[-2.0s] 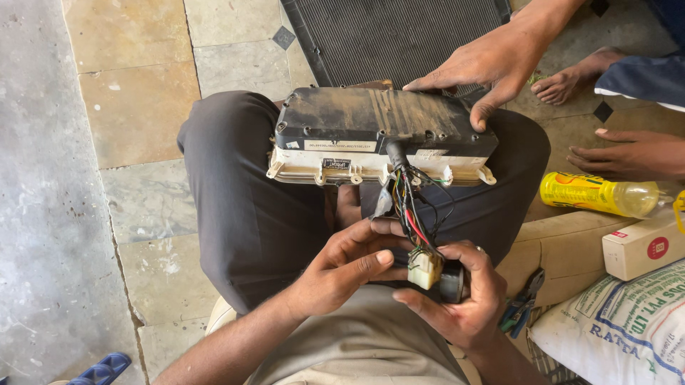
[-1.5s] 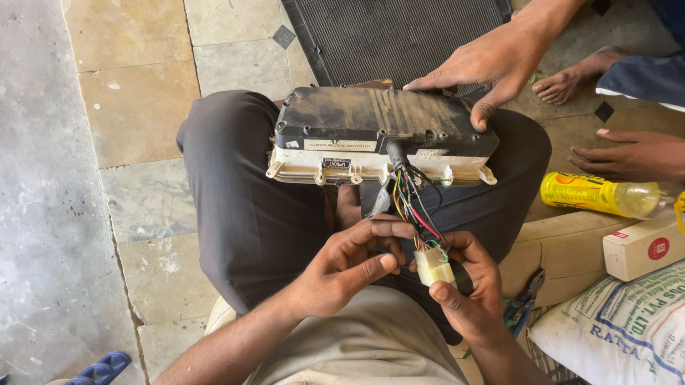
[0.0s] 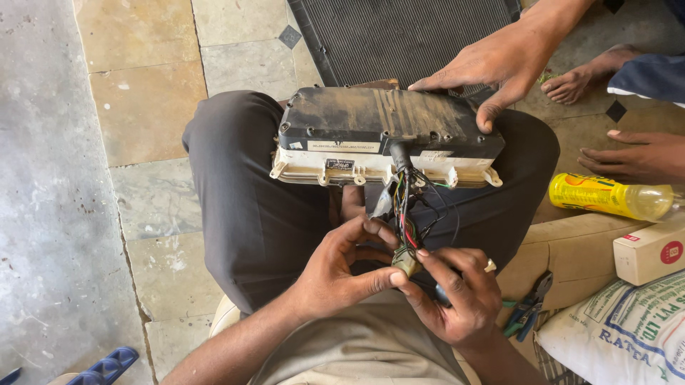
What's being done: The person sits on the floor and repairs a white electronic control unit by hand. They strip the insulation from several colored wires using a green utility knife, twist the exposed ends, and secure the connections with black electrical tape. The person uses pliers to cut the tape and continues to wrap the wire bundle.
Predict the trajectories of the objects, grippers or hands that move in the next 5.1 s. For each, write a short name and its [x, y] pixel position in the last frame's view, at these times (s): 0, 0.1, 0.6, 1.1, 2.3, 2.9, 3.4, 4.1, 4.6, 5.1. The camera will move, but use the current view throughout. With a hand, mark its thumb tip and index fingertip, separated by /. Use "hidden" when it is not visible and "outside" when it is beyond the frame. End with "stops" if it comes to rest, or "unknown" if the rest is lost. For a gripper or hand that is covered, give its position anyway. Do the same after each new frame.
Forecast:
black electrical tape roll: [443, 292] [443, 290] [441, 281] [443, 272] [459, 263] [443, 278] [446, 273] [453, 260] [454, 265] [554, 270]
left hand: [399, 280]/[397, 248] [394, 263]/[393, 247] [393, 257]/[397, 244] [407, 259]/[398, 246] [401, 253]/[401, 248] [406, 276]/[398, 251] [399, 264]/[400, 246] [399, 262]/[396, 254] [405, 263]/[408, 247] [404, 253]/[405, 246]
right hand: [401, 274]/[423, 249] [405, 274]/[417, 252] [415, 256]/[413, 241] [408, 255]/[417, 244] [438, 249]/[435, 242] [415, 262]/[425, 258] [414, 260]/[420, 254] [422, 255]/[424, 248] [428, 262]/[427, 256] [536, 258]/[552, 256]

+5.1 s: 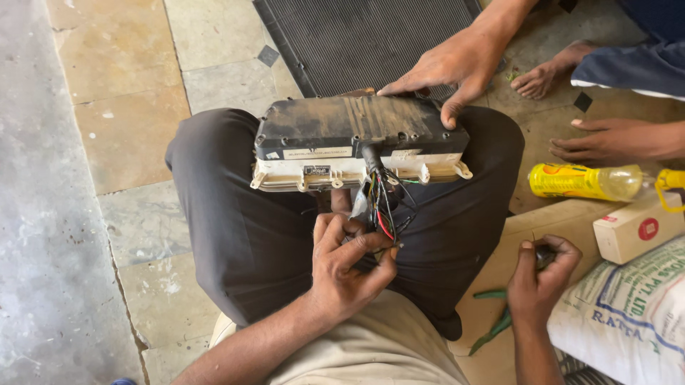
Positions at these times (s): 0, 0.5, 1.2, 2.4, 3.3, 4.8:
colored wire bundle with white connector: [384, 214] [385, 212] [389, 210] [385, 214] [388, 221] [390, 190]
black electrical tape roll: [544, 256] [514, 282] stops
green-handled wire stripper: [499, 311] [499, 311] [519, 305] [435, 291] [438, 294] [440, 246]
left hand: [389, 249]/[388, 241] [390, 250]/[389, 242] [394, 253]/[394, 242] [391, 257]/[389, 244] [381, 261]/[394, 244] [401, 235]/[398, 218]
right hand: [524, 244]/[539, 242] [528, 281]/[560, 284] [482, 300]/[514, 301] [435, 291]/[423, 246] [432, 297]/[417, 246] [418, 247]/[432, 200]

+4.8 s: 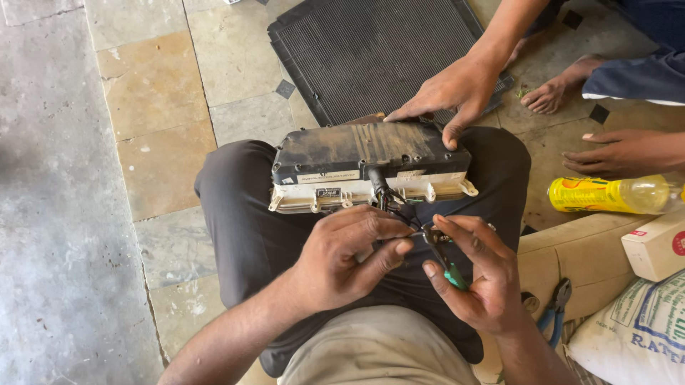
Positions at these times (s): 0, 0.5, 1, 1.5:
green-handled wire stripper: [443, 260] [442, 264] [445, 276] [440, 272]
left hand: [408, 251]/[404, 234] [413, 258]/[408, 237] [417, 271]/[404, 249] [422, 266]/[404, 248]
right hand: [428, 264]/[439, 218] [426, 274]/[429, 222] [437, 304]/[422, 251] [441, 306]/[417, 251]

